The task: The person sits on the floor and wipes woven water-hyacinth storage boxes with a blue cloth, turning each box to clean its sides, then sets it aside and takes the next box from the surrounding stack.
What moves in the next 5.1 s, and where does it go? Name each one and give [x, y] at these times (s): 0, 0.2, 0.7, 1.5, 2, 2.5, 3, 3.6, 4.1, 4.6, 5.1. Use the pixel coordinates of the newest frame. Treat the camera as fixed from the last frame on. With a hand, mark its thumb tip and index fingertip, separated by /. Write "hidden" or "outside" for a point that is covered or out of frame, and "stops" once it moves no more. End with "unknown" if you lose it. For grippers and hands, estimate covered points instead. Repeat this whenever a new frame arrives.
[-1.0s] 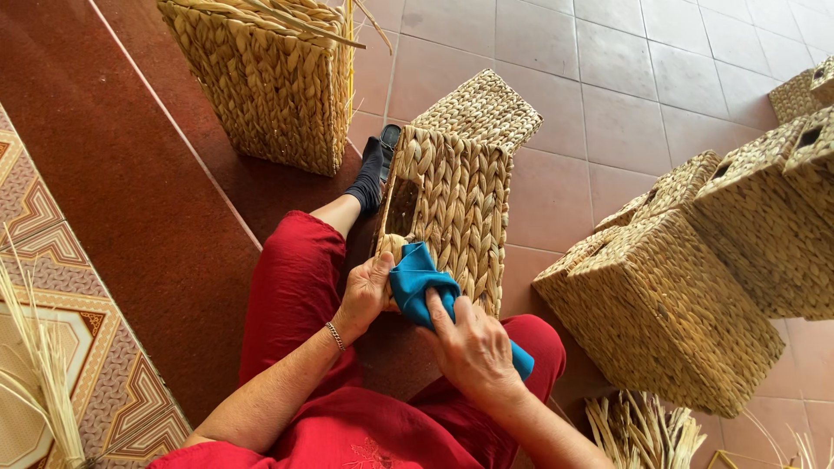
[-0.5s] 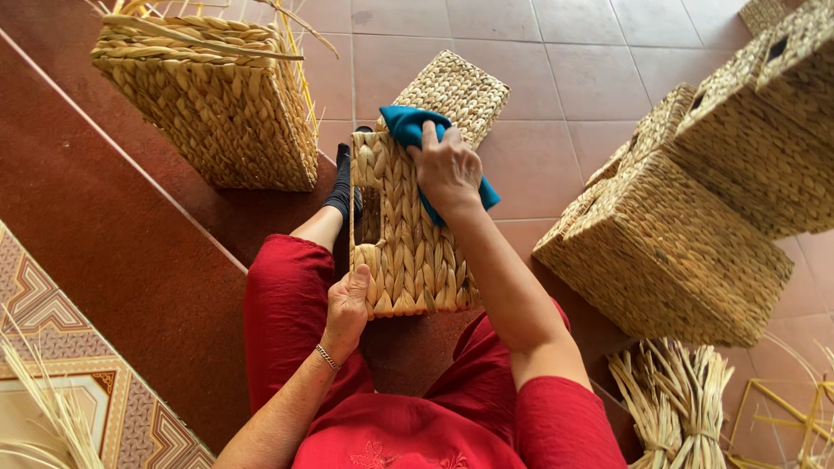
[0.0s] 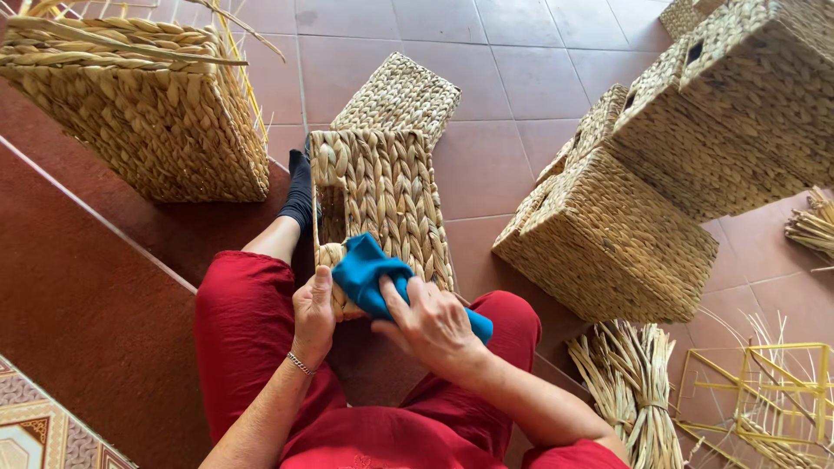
woven water-hyacinth storage box: [379, 219] [380, 217] [393, 205] [437, 257] [420, 293] [428, 299] [431, 293] [421, 299] [430, 293] [429, 289] [423, 295]
blue cloth: [378, 278] [386, 279] [428, 221] [550, 244] [441, 239] [446, 239] [389, 303] [478, 213] [423, 275] [416, 266] [415, 281]
left hand: [322, 275]/[346, 283] [329, 270]/[346, 279] [360, 297]/[359, 287] [374, 292]/[359, 286] [354, 289]/[360, 304] [353, 327]/[361, 333] [344, 314]/[345, 314] [343, 311]/[342, 332] [349, 315]/[357, 315] [351, 309]/[357, 307] [339, 325]/[343, 325]
right hand: [376, 324]/[385, 277] [392, 321]/[393, 276] [423, 249]/[441, 216] [556, 228]/[566, 224] [428, 259]/[442, 247] [456, 253]/[456, 243] [392, 336]/[399, 312] [468, 216]/[486, 202] [418, 305]/[425, 278] [413, 297]/[421, 268] [410, 308]/[419, 281]

